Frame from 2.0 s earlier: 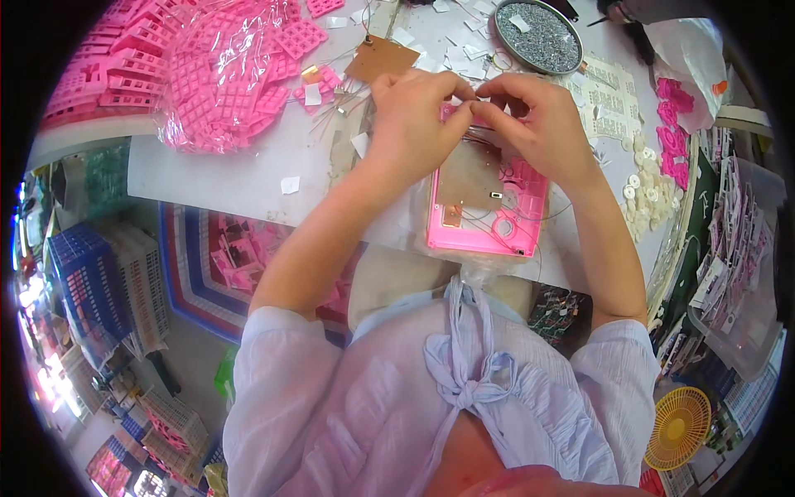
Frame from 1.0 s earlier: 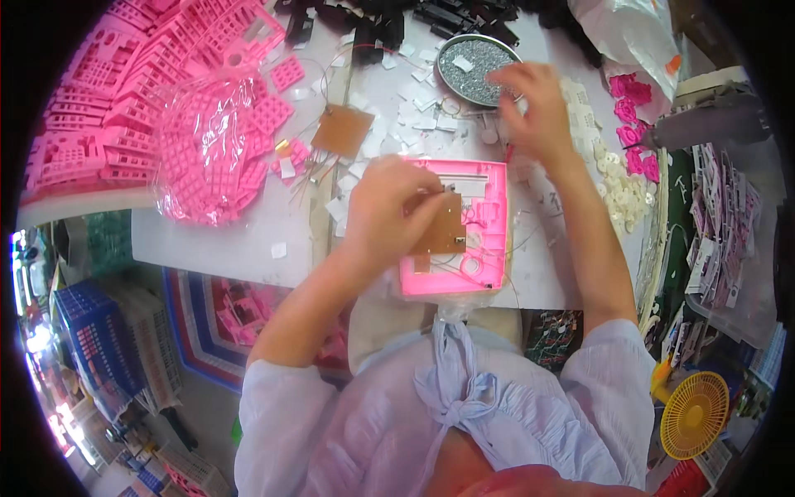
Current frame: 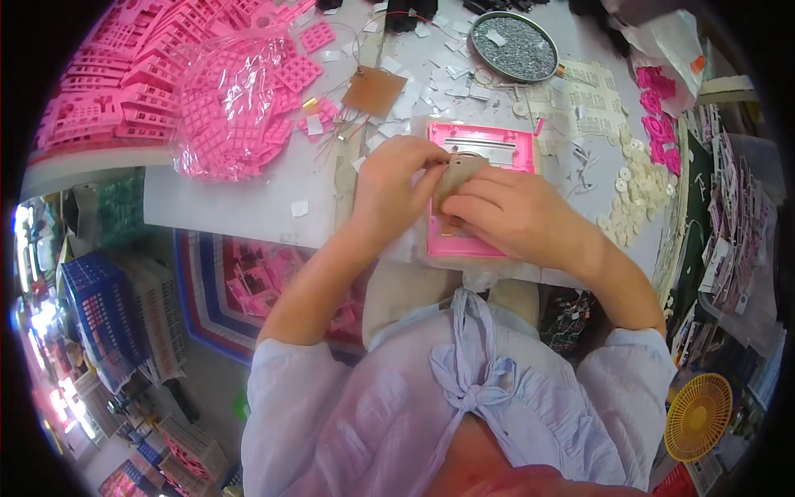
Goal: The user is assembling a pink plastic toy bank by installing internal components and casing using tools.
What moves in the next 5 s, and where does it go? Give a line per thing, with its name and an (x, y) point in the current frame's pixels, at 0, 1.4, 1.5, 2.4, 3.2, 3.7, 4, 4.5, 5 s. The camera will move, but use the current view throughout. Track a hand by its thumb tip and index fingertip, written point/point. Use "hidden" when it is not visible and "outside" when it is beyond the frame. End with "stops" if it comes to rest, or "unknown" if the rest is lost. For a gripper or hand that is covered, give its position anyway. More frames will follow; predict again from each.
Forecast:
gray electric screwdriver: hidden hidden hidden (724, 126) (668, 188) (678, 171) (673, 170) (646, 175) (628, 202)
left hand: (437, 166)/(441, 154) (451, 176)/(458, 168) (455, 174)/(458, 167) (504, 49)/(495, 48) (489, 185)/(490, 174) (472, 161)/(462, 147) (471, 168)/(460, 155) (461, 207)/(469, 168) (470, 212)/(466, 175)
right hand: (478, 224)/(461, 198) (486, 211)/(479, 172) (486, 211)/(479, 173) (730, 98)/(736, 91) (654, 221)/(629, 128) (658, 181)/(621, 107) (649, 185)/(610, 111) (580, 171)/(556, 111) (519, 196)/(522, 151)

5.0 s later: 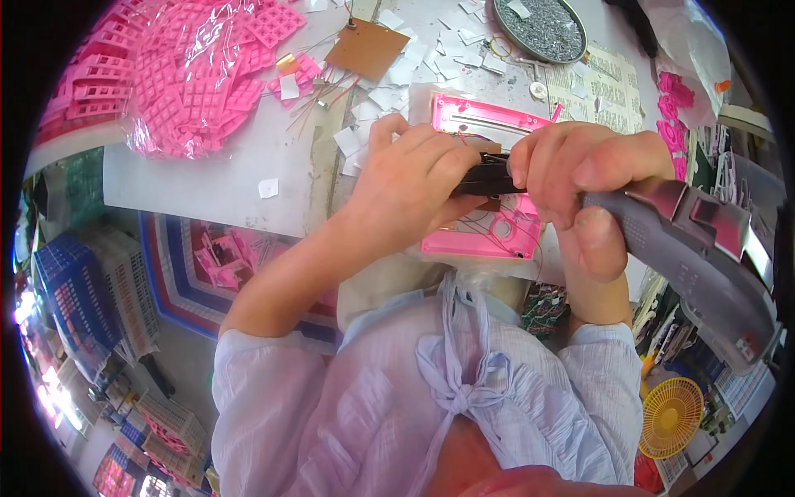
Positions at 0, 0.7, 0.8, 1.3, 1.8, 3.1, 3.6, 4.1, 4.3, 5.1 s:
pink toy bank panel with brown circuit board: (487, 194) (487, 194) (487, 194) (487, 194) (487, 194) (487, 194) (487, 194) (492, 190) (371, 214) hidden
black plastic roller mechanism: (484, 176) (492, 171) (494, 147) (494, 125) (490, 120) (513, 121) (509, 124) (495, 122) (304, 152) hidden
gray electric screwdriver: (665, 236) (713, 61) (713, 61) (713, 61) (713, 61) (752, 238) (715, 134) (720, 97) hidden hidden
left hand: (474, 201)/(478, 161) (460, 193)/(464, 143) (463, 189)/(448, 123) (467, 186)/(465, 125) (524, 22)/(513, 17) (522, 165)/(524, 160) (497, 140)/(502, 107) (479, 140)/(489, 100) (309, 180)/(312, 106) (522, 170)/(512, 154)
right hand: (586, 236)/(591, 170) (518, 194)/(512, 139) (524, 176)/(519, 136) (523, 138)/(538, 111) (513, 146)/(513, 116) (722, 226)/(722, 130) (622, 90)/(626, 66) (570, 64)/(538, 9) (659, 97)/(663, 76) (551, 190)/(562, 172)

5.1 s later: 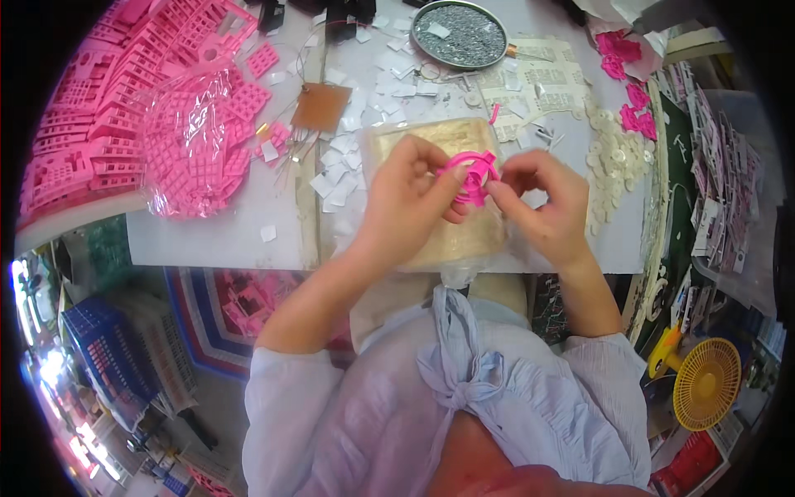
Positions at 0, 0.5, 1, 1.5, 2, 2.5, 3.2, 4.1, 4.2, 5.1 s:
magenta plastic knob: (471, 178) (466, 195) (466, 198) (464, 196) (469, 198) (457, 202) hidden hidden hidden hidden
pink toy bank panel with keypad holes: hidden hidden hidden hidden hidden hidden (374, 163) (457, 161) (451, 170) (484, 138)
printed Hello Kitty face card: hidden hidden hidden hidden hidden hidden hidden (738, 174) (737, 168) (440, 155)
left hand: (461, 172)/(453, 162) (452, 254)/(458, 211) (253, 109)/(244, 103) (257, 119)/(247, 107) outside unknown
right hand: (493, 182)/(500, 163) (476, 186)/(477, 175) (481, 188)/(480, 175) (482, 189)/(482, 178) (484, 191)/(482, 179) (479, 188)/(478, 174) (473, 204)/(476, 189) (733, 171)/(738, 163) (738, 175)/(742, 165) (497, 188)/(494, 123)

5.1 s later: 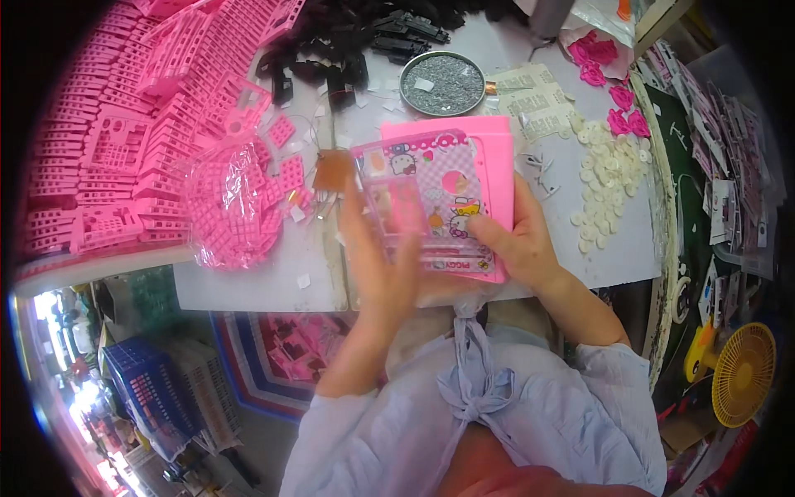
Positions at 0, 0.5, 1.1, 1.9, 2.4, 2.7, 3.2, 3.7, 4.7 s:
pink toy bank panel with keypad holes: (460, 180) (458, 193) (458, 194) (430, 208) (414, 193) (412, 194) (395, 200) (398, 194) (409, 170)
printed Hello Kitty face card: (425, 203) (428, 226) (424, 236) (423, 229) (413, 205) (408, 207) (383, 215) (400, 208) (404, 186)
left hand: (418, 230)/(347, 179) (442, 249)/(365, 184) (445, 258)/(365, 201) (447, 244)/(357, 189) (349, 197)/(369, 191) (339, 193)/(364, 198) (327, 196)/(355, 177) (338, 202)/(350, 190) (358, 198)/(374, 209)
right hand: (473, 222)/(467, 165) (468, 241)/(465, 169) (451, 267)/(462, 189) (457, 244)/(439, 173) (475, 259)/(465, 193) (479, 260)/(472, 186) (458, 292)/(434, 198) (475, 264)/(471, 198) (472, 233)/(473, 189)

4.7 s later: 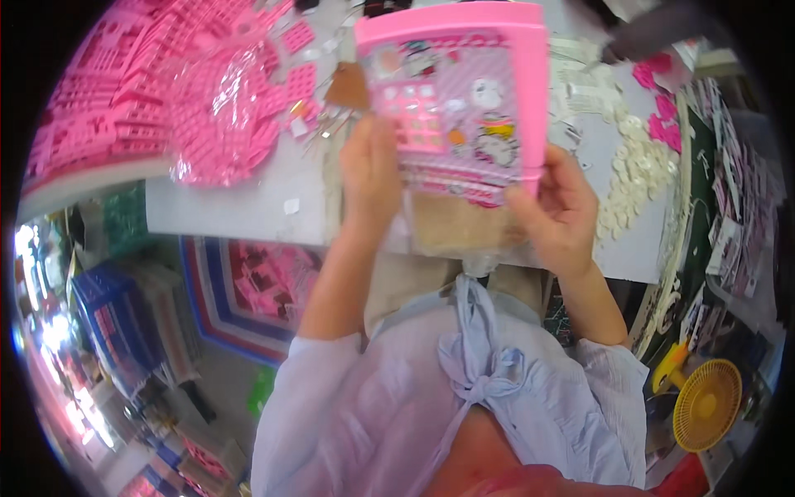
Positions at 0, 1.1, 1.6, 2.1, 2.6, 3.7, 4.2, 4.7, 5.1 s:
pink toy bank panel with keypad holes: (453, 102) (477, 189) (469, 170) stops
small white plastic disc: hidden hidden hidden hidden hidden hidden (631, 132) (592, 191) (520, 278)
left hand: (384, 120)/(397, 136) (404, 212)/(432, 195) (461, 244)/(480, 200) (452, 232)/(474, 194) (451, 227)/(469, 191) (442, 238)/(463, 200) (474, 243)/(499, 198) (524, 214)/(513, 234) (520, 285)/(510, 290)
right hand: (514, 189)/(522, 142) (530, 202)/(516, 161) (508, 182)/(501, 139) (658, 350)/(674, 354) (639, 353)/(663, 358) (655, 349)/(680, 344) (625, 136)/(624, 124) (549, 197)/(559, 183) (529, 272)/(531, 261)

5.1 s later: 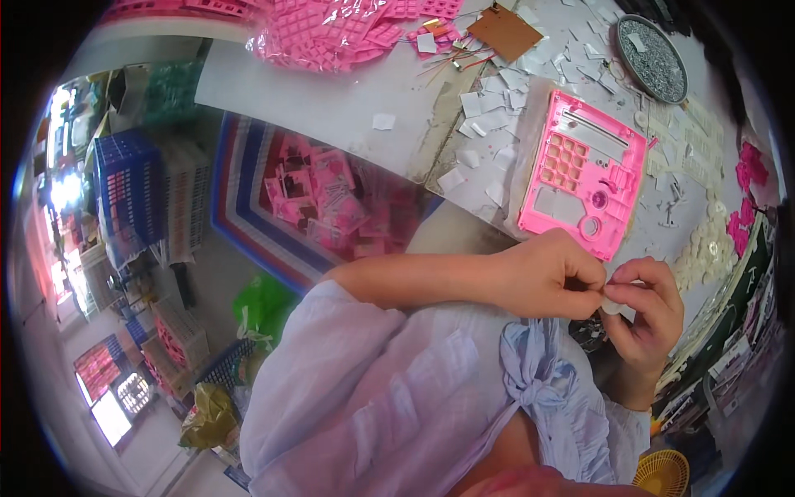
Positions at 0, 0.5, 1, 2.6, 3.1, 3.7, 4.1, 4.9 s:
gray electric screwdriver: hidden hidden hidden hidden (744, 306) (740, 291) (738, 314) (692, 295)
small white plastic disc: (610, 304) (613, 268) (631, 210) (614, 199) (614, 199) (614, 199) hidden hidden
left hand: (593, 306)/(580, 306) (599, 276)/(597, 277) (565, 222)/(587, 200) (660, 53)/(648, 49) (601, 215)/(615, 212) (597, 219)/(613, 194) (603, 218)/(613, 206) (578, 219)/(577, 214)
right hand: (604, 298)/(617, 291) (594, 274)/(618, 247) (626, 216)/(634, 209) unknown

